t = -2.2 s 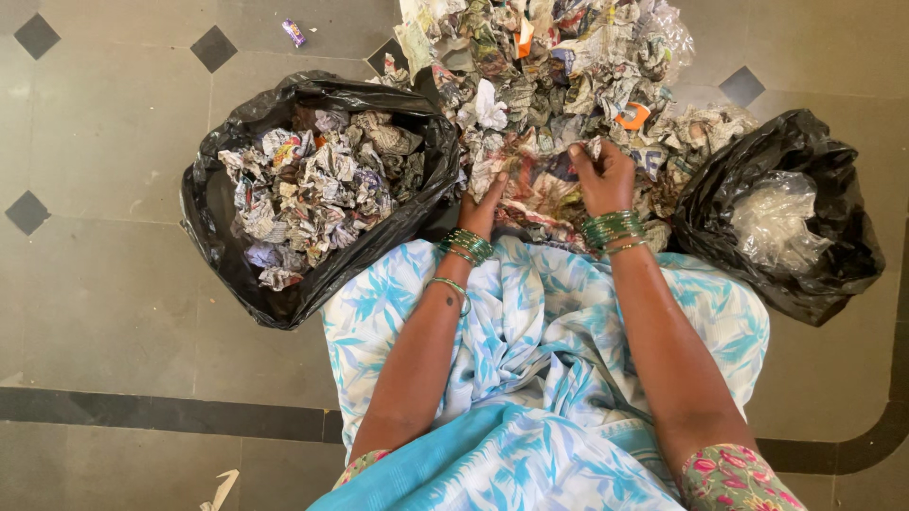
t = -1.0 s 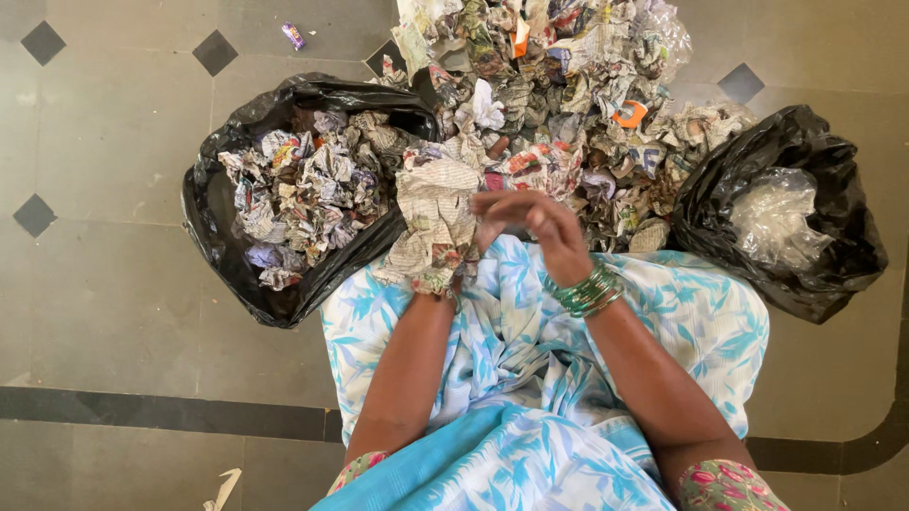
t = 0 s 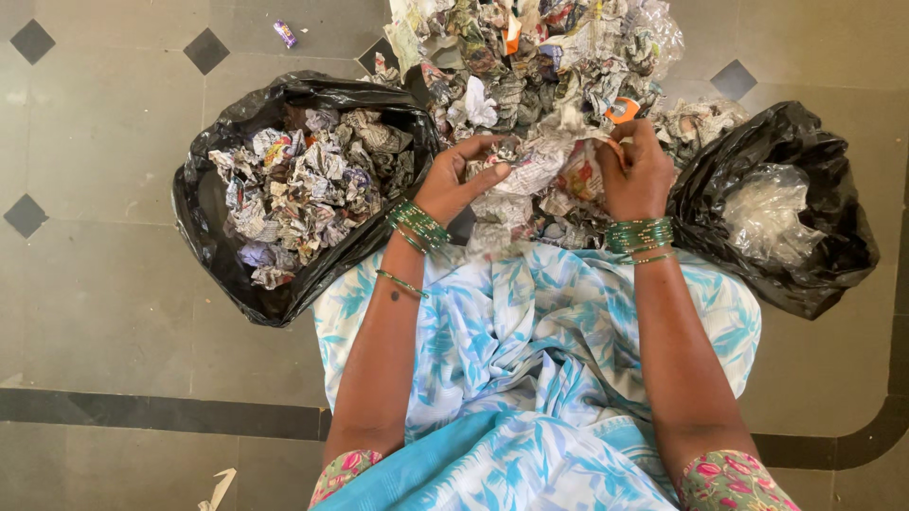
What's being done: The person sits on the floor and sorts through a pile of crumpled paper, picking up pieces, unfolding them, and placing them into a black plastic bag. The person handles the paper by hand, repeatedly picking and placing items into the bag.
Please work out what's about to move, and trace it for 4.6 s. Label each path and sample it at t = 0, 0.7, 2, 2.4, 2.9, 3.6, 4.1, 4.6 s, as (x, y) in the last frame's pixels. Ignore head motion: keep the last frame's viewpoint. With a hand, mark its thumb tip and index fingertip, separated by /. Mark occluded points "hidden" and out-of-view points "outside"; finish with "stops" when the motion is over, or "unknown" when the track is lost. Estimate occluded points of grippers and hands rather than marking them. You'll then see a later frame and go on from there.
crumpled newspaper sheet: (531, 170) (547, 185) (550, 178) (530, 168) (525, 199) (512, 187) (550, 189) (555, 184)
left hand: (502, 172)/(500, 142) (518, 178)/(522, 167) (514, 179)/(509, 191) (495, 168)/(483, 175) (508, 218)/(495, 187) (497, 192)/(487, 175) (529, 230)/(531, 197) (529, 233)/(542, 199)
right hand: (604, 147)/(616, 139) (580, 177)/(577, 140) (587, 141)/(594, 132) (548, 186)/(590, 120) (575, 186)/(555, 164) (527, 213)/(545, 160) (556, 210)/(571, 185) (551, 194)/(575, 175)

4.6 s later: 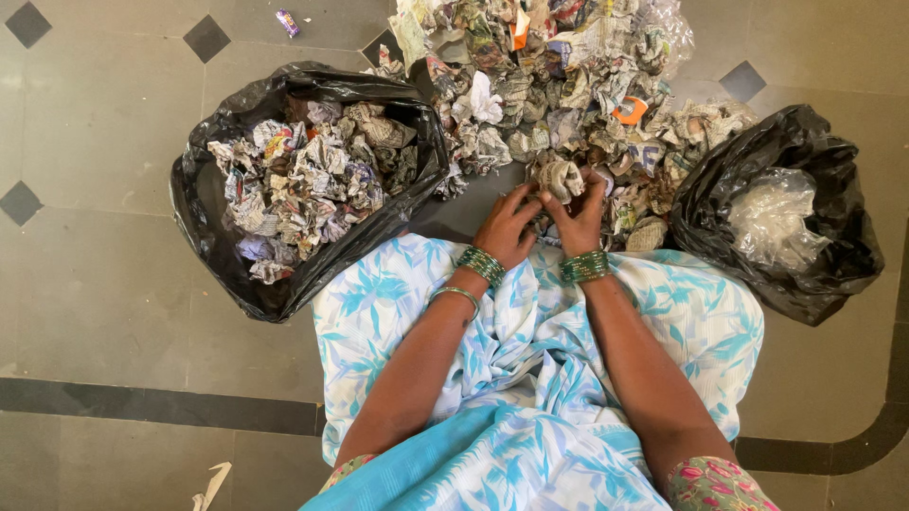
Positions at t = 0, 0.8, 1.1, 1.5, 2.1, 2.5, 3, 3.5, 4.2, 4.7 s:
crumpled newspaper sheet: (557, 183) (524, 197) (523, 197) (510, 194) (546, 196) (539, 206) (496, 193) (361, 181) hidden hidden
left hand: (530, 231)/(544, 197) (531, 205)/(512, 176) (524, 195)/(513, 181) (510, 190)/(500, 176) (530, 194)/(528, 172) (536, 200)/(531, 179) (505, 181)/(508, 169) (366, 147)/(393, 176) (381, 180)/(354, 142) (385, 179)/(360, 141)
right hand: (553, 192)/(577, 174) (533, 209)/(538, 192) (526, 217)/(542, 178) (503, 231)/(519, 183) (539, 200)/(550, 182) (547, 203)/(537, 208) (544, 204)/(543, 178) (534, 200)/(519, 192) (618, 140)/(615, 103) (600, 162)/(606, 115)

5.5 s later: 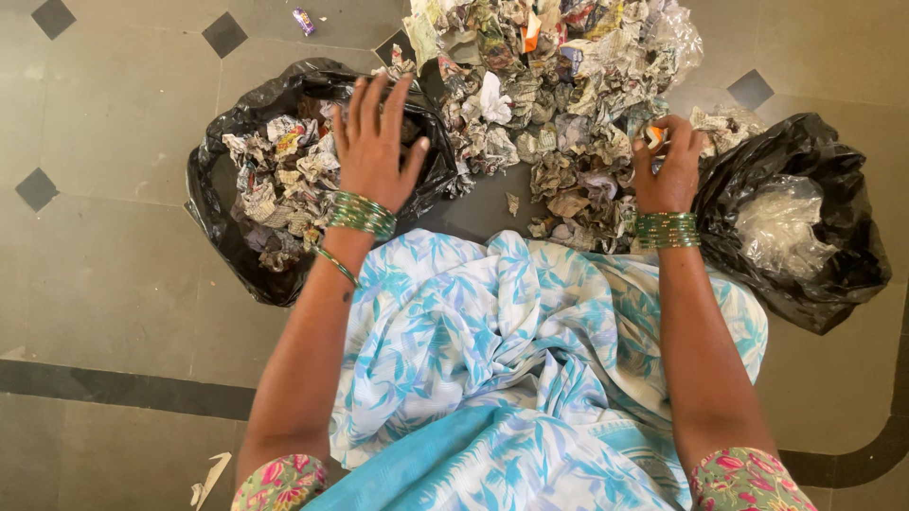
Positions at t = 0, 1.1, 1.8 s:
small orange and white paper scrap: (655, 136) (530, 203) (534, 203)
left hand: (427, 137)/(405, 77) (524, 199)/(527, 197) (527, 197)/(536, 195)
right hand: (638, 142)/(659, 123) (533, 228)/(543, 184) (539, 220)/(533, 189)

